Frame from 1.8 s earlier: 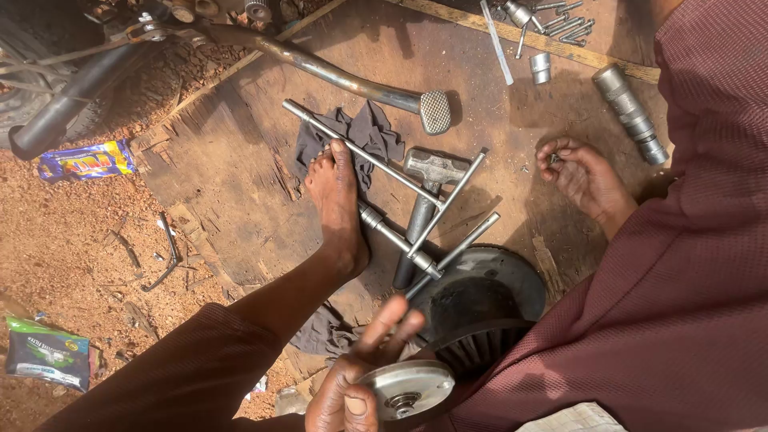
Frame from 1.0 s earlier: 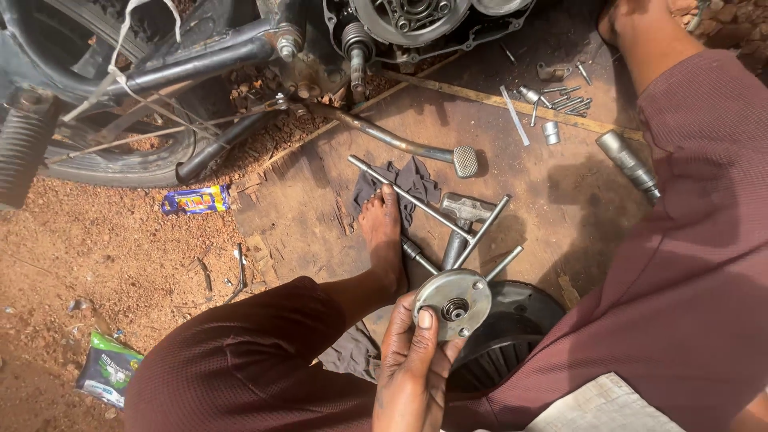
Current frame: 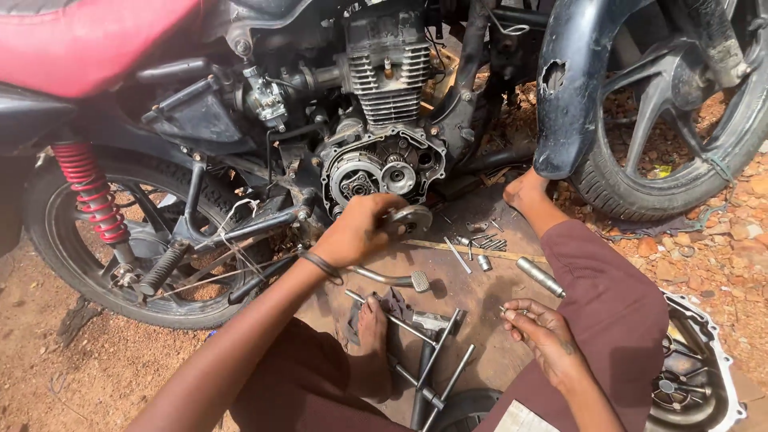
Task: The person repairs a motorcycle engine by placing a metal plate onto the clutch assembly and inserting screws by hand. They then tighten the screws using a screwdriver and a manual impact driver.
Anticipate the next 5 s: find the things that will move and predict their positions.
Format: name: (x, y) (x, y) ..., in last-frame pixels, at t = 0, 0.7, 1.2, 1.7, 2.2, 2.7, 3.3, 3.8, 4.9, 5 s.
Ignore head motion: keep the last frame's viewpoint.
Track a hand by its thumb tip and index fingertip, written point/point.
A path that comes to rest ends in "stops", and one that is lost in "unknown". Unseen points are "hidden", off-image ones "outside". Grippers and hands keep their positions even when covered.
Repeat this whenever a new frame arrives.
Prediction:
round metal cover plate: (408, 222) (404, 192) (403, 192) (413, 192) (414, 195) (416, 198) (408, 197) (410, 194) (414, 200) (414, 200)
small metal screw: (503, 310) (507, 321) (506, 317) (509, 322) (504, 327) (511, 336) hidden hidden hidden hidden
left hand: (398, 231)/(408, 209) (395, 202)/(398, 175) (379, 192)/(385, 167) (398, 199)/(418, 174) (403, 192)/(412, 172) (397, 196)/(399, 172) (404, 212)/(404, 170) (394, 207)/(388, 165) (382, 192)/(390, 168) (382, 191)/(391, 168)
right hand: (515, 313)/(510, 306) (513, 325)/(510, 319) (512, 323)/(509, 317) (514, 328)/(511, 323) (512, 332)/(508, 326) (515, 317)/(514, 328) (412, 192)/(422, 189) (410, 187)/(412, 181) (397, 212)/(413, 174) (399, 212)/(415, 174)

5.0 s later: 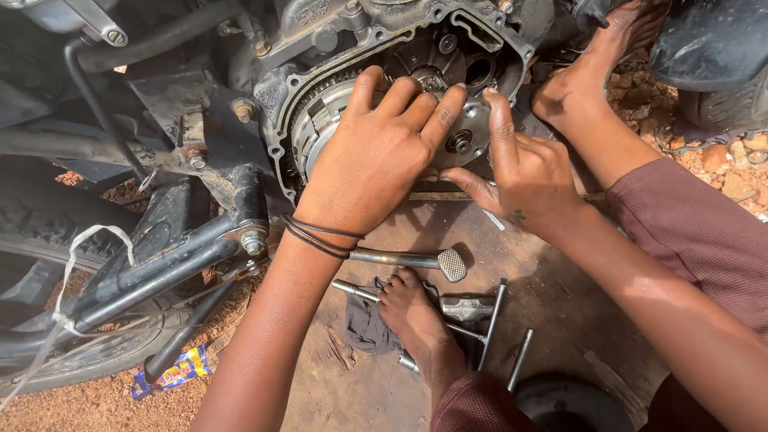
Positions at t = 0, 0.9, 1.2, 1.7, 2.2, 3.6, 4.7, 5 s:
round metal cover plate: (460, 134) (456, 134) (456, 144) (453, 146) (455, 135) (461, 146) (473, 141) (460, 146)
left hand: (431, 145)/(457, 82) (428, 144)/(446, 79) (427, 146)/(448, 81) (426, 146)/(454, 87) (427, 142)/(456, 83) (459, 270)/(487, 265) (450, 172)/(460, 97) (433, 177)/(447, 110)
right hand: (448, 174)/(498, 88) (485, 134)/(505, 81) (570, 14)/(529, 34) (551, 24)/(516, 41) (546, 82)/(539, 88) (476, 306)/(468, 277) (498, 173)/(488, 166) (497, 154)/(491, 144)

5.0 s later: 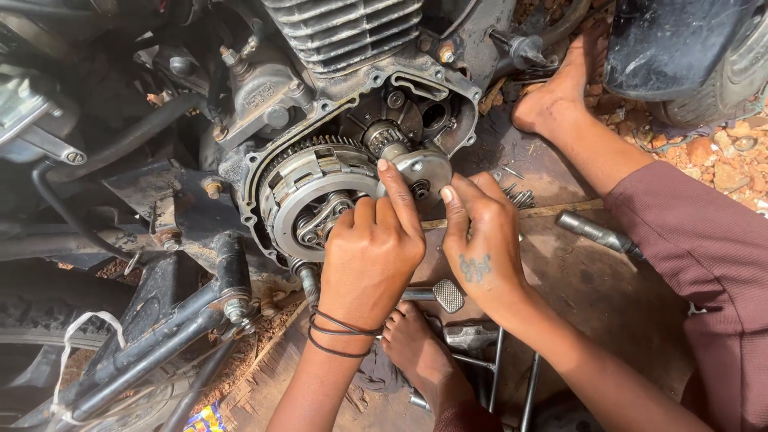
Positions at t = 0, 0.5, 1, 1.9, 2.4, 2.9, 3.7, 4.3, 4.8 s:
round metal cover plate: (420, 180) (429, 178) (433, 178) (424, 165) (432, 169) stops
left hand: (390, 218)/(389, 156) (453, 189)/(386, 195) (410, 215)/(371, 148) (425, 189)/(381, 148) (450, 189)/(371, 165) (438, 193)/(383, 151) (428, 253)/(397, 223) (412, 215)/(393, 198) (411, 206)/(407, 203)
right hand: (451, 189)/(445, 178) (466, 197)/(460, 134) (477, 189)/(458, 204) (453, 145)/(470, 143) (448, 158)/(476, 149) (461, 162)/(483, 177) (486, 160)/(474, 179) (507, 232)/(494, 230) (476, 181)/(468, 156)

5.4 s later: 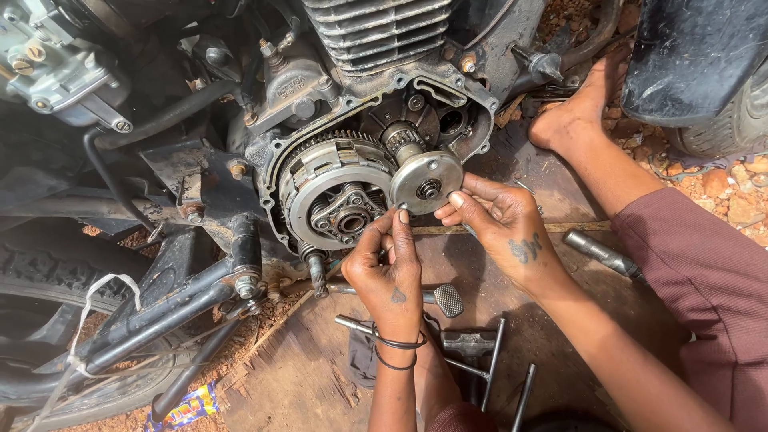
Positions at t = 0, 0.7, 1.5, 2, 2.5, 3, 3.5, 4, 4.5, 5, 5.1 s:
left hand: (404, 214)/(399, 206) (426, 216)/(436, 225) (441, 230)/(440, 223) (402, 211)/(412, 228) (402, 212)/(405, 231) (404, 232)/(410, 235) (422, 299)/(426, 284) (417, 226)/(426, 219) (415, 219)/(432, 221) stops
right hand: (454, 198)/(442, 175) (476, 194)/(445, 140) (453, 168)/(449, 154) (450, 182)/(470, 183) (451, 189)/(458, 203) (475, 203)/(471, 212) (494, 260)/(487, 258) (478, 249)/(468, 233) (458, 218)/(453, 204) (454, 211)/(454, 205) (455, 210)/(453, 205)

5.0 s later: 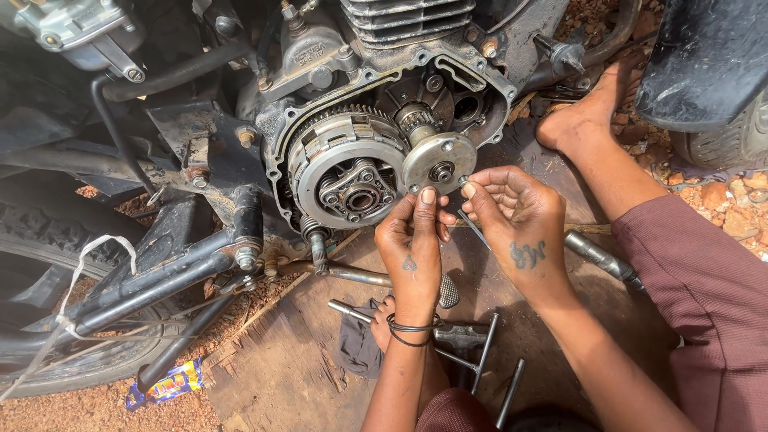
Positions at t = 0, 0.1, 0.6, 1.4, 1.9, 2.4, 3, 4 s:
round metal cover plate: (439, 164) (439, 164) (439, 164) (439, 164) (439, 164) (437, 164) (485, 240) (527, 324)
small metal screw: (463, 180) (464, 180) (463, 182) (470, 210) (474, 227) hidden hidden hidden
left hand: (429, 192)/(446, 198) (430, 191)/(445, 199) (424, 191)/(435, 210) (430, 193)/(440, 206) (425, 213)/(445, 218) (430, 203)/(442, 203) (460, 268)/(453, 251) (416, 308)/(419, 289)
right hand: (468, 189)/(469, 183) (469, 187)/(467, 183) (467, 189)/(463, 192) (459, 187)/(458, 200) (477, 233)/(466, 232) (439, 198)/(445, 117) (454, 268)/(503, 212) (612, 299)/(465, 334)

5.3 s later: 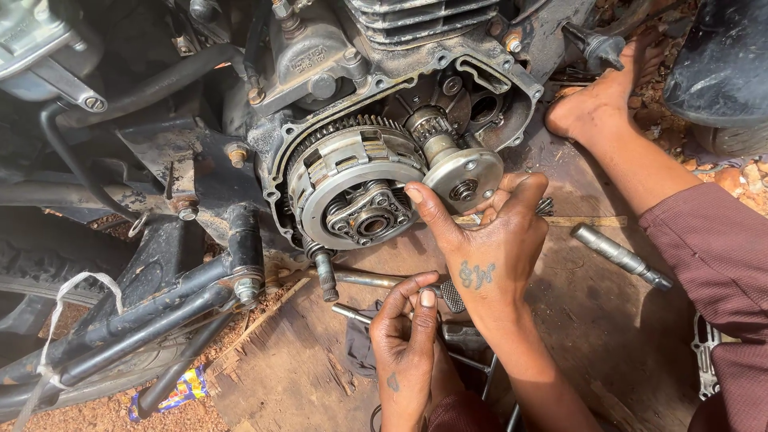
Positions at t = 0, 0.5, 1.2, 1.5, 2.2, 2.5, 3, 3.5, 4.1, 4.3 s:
small metal screw: hidden hidden hidden hidden (521, 276) (523, 269) (517, 228) (491, 203) stops
left hand: (434, 299)/(436, 278) (428, 294)/(433, 278) (448, 308)/(450, 292) (452, 301)/(451, 284) (441, 293)/(438, 272) (443, 328)/(447, 308) (462, 288)/(444, 261) (456, 221)/(456, 154) (473, 218)/(458, 152) (472, 220)/(461, 151)
right hand: (411, 191)/(489, 188) (415, 186)/(489, 192) (419, 189)/(495, 193) (521, 206)/(512, 192) (522, 270)/(511, 258) (529, 278)/(513, 270) (511, 247)/(502, 229) (498, 225)/(499, 207) (503, 212)/(502, 200) (504, 206)/(501, 198)

